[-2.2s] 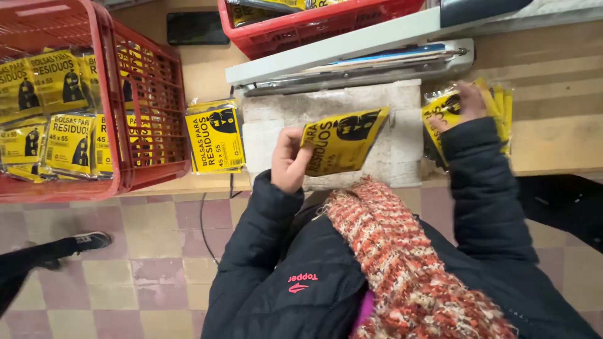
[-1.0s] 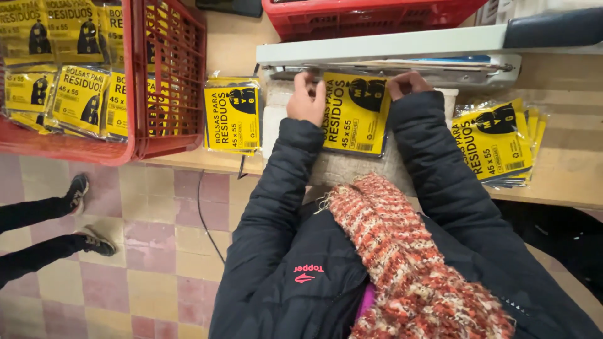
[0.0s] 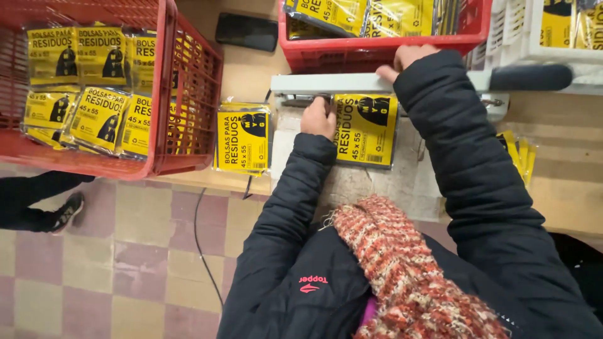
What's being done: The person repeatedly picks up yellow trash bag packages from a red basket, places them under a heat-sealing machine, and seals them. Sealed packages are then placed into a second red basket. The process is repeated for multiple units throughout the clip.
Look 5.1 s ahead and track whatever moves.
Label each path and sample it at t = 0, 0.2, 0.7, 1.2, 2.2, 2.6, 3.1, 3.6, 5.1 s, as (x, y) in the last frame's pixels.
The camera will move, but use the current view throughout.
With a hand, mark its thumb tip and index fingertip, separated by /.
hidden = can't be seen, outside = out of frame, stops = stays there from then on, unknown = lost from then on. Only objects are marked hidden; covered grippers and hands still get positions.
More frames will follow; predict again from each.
heat sealer arm with dark handle: (415, 82) (395, 88) (390, 87) (392, 82) (431, 83) stops
yellow trash bag package: (364, 128) (364, 130) (361, 129) (361, 129) (373, 126) (385, 131) (503, 159) stops
yellow trash bag package: (242, 140) (242, 140) (246, 134) (254, 124) (256, 161) (302, 156) (373, 159) (372, 156) (361, 174)
left hand: (334, 105)/(327, 106) (335, 105)/(327, 109) (242, 127)/(223, 125) (241, 127)/(217, 125) (244, 165)/(233, 159) (287, 163)/(281, 159) (348, 153)/(346, 142) (340, 129)/(345, 125) (337, 138)/(338, 138)
right hand: (382, 67)/(401, 65) (376, 85)/(396, 80) (376, 82)/(393, 77) (374, 75)/(390, 68) (387, 127)/(410, 110) (405, 133)/(421, 112) (432, 153)/(445, 128) (408, 126)/(408, 123) (391, 168)/(395, 164)

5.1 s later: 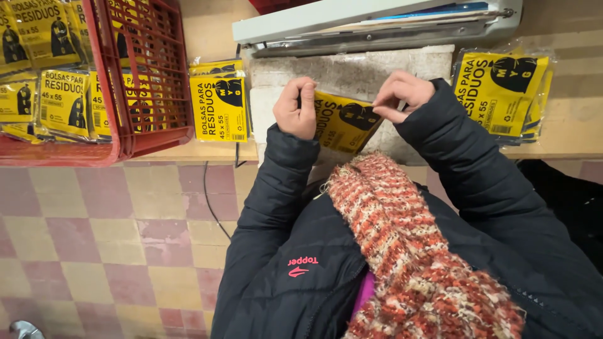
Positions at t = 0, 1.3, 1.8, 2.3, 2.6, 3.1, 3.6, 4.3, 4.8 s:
heat sealer arm with dark handle: (400, 3) (400, 3) (400, 3) (395, 3) (378, 14) (375, 14) (378, 18) outside outside
yellow trash bag package: (344, 122) (352, 76) (353, 72) (356, 69) (355, 69) (349, 70) (349, 70) (360, 66) (414, 76)
yellow trash bag package: (219, 107) (219, 107) (219, 107) (219, 107) (219, 107) (217, 105) (221, 107) (194, 119) (296, 96)
left hand: (309, 84)/(311, 84) (316, 42)/(304, 47) (315, 42)/(307, 49) (315, 45)/(306, 52) (313, 54)/(303, 61) (221, 99)/(190, 96) (217, 101)/(202, 101) (187, 120)/(171, 119) (272, 94)/(263, 84)
right hand: (376, 110)/(380, 105) (387, 24)/(401, 24) (395, 19)/(401, 19) outside (363, 9)/outside (369, 10)/outside (361, 12)/(378, 3) (375, 68)/(394, 44) (433, 73)/(442, 43)

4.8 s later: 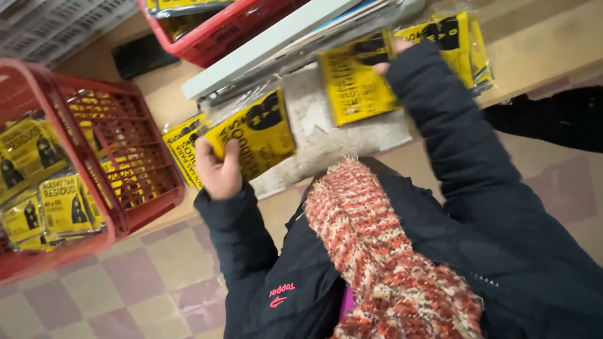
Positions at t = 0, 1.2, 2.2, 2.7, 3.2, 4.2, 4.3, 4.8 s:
stack of yellow trash bag packages: (452, 55) (461, 89) outside hidden hidden hidden hidden hidden
yellow trash bag package: (360, 77) (446, 85) outside hidden hidden hidden hidden hidden
yellow trash bag package: (253, 135) (284, 97) (284, 97) (284, 97) (284, 97) (303, 110) (305, 109) (304, 92)
left hand: (232, 141)/(222, 135) (437, 84)/(416, 53) (256, 101)/(254, 116) (244, 136)/(247, 148) (261, 130)/(260, 133) (264, 88)/(264, 88) (266, 86)/(265, 84) (267, 86)/(262, 88)
right hand: (374, 69)/(370, 42) (454, 101)/(459, 81) (358, 65)/(355, 39) (276, 50)/(271, 36) (251, 41)/(248, 33) (321, 59)/(323, 57) (326, 56)/(326, 53) (319, 41)/(326, 39)

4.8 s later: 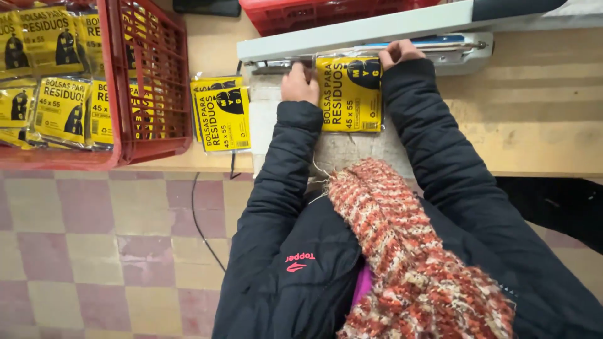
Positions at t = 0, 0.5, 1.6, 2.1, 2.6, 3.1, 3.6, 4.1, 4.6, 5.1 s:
heat sealer arm with dark handle: (396, 24) (391, 28) (375, 43) (371, 43) (370, 40) (370, 40) (365, 39) (391, 19) stops
yellow trash bag package: (349, 93) (350, 93) (354, 86) (349, 91) (349, 91) (349, 91) (349, 91) (351, 85) (367, 91) (475, 115)
yellow trash bag package: (223, 119) (223, 119) (223, 119) (226, 113) (225, 113) (264, 97) (302, 117) (301, 116) (301, 119) (336, 113)
left hand: (314, 73)/(309, 73) (315, 68)/(307, 68) (317, 67)/(310, 72) (222, 107)/(206, 107) (218, 110)/(205, 110) (246, 97)/(236, 96) (278, 102)/(272, 101) (278, 104)/(272, 104) (279, 108)/(272, 106) (312, 111)/(309, 104)
right hand: (382, 53)/(389, 53) (361, 6)/(380, 2) (360, 34)/(374, 28) (359, 36)/(379, 27) (353, 35)/(376, 28) (355, 34)/(375, 27) (352, 33)/(370, 26) (372, 89)/(383, 76) (394, 91)/(405, 86) (401, 102)/(402, 78)

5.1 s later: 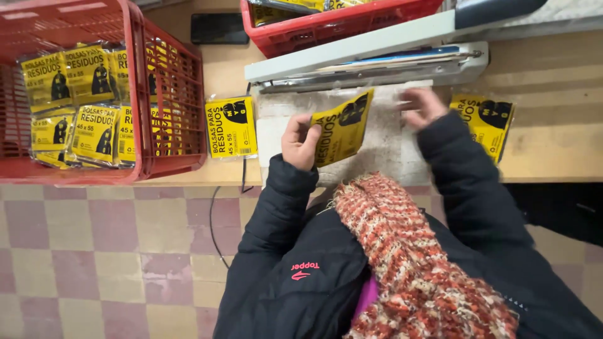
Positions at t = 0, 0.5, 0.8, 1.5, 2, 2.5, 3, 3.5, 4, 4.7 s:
heat sealer arm with dark handle: (388, 36) (388, 36) (388, 36) (365, 58) (365, 57) (367, 57) (370, 53) (392, 44) stops
yellow trash bag package: (341, 128) (351, 111) (352, 105) (351, 104) (351, 104) (351, 104) (351, 104) (356, 103) (446, 117) (483, 113)
yellow trash bag package: (231, 127) (231, 127) (231, 127) (231, 127) (234, 125) (244, 125) (239, 121) (216, 130) (313, 127) (348, 120)
left hand: (317, 127)/(315, 121) (317, 89)/(314, 91) (318, 82)/(313, 86) (303, 93)/(297, 93) (236, 133)/(207, 132) (237, 121)/(214, 123) (233, 116)/(222, 116) (206, 136)/(197, 136) (293, 138)/(289, 135) (317, 96)/(317, 98)
right hand: (406, 115)/(406, 93) (378, 74)/(386, 76) (377, 74)/(386, 75) (350, 57)/(366, 50) (357, 55)/(372, 48) (362, 50)/(376, 45) (363, 46)/(377, 38) (377, 93)/(393, 70) (463, 113)/(473, 95) (378, 84)/(379, 81)

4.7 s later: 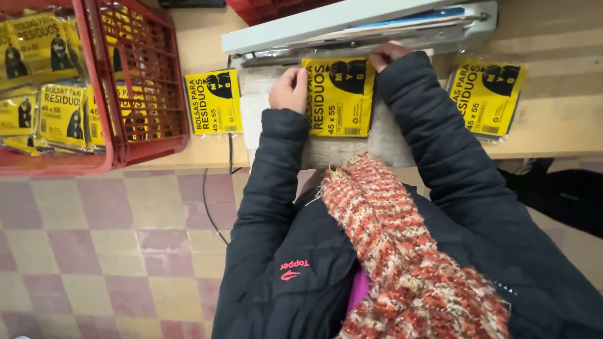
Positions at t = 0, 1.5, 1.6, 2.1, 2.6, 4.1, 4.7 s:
heat sealer arm with dark handle: (382, 9) (353, 25) (352, 21) (356, 25) (375, 24) (366, 25) (366, 25)
yellow trash bag package: (337, 97) (334, 79) stops
yellow trash bag package: (214, 102) (214, 102) (202, 100) (217, 99) (215, 106) (340, 134) (332, 92)
left hand: (303, 70)/(303, 72) (220, 99)/(196, 102) (222, 99)/(195, 101) (221, 97)/(202, 99) (214, 102)/(203, 99) (292, 128)/(301, 119) (301, 66)/(293, 64)
right hand: (370, 55)/(372, 51) (336, 19)/(355, 9) (336, 19)/(355, 11) (339, 19)/(357, 10) (353, 18)/outside (387, 118)/(380, 115) (363, 48)/(367, 47)

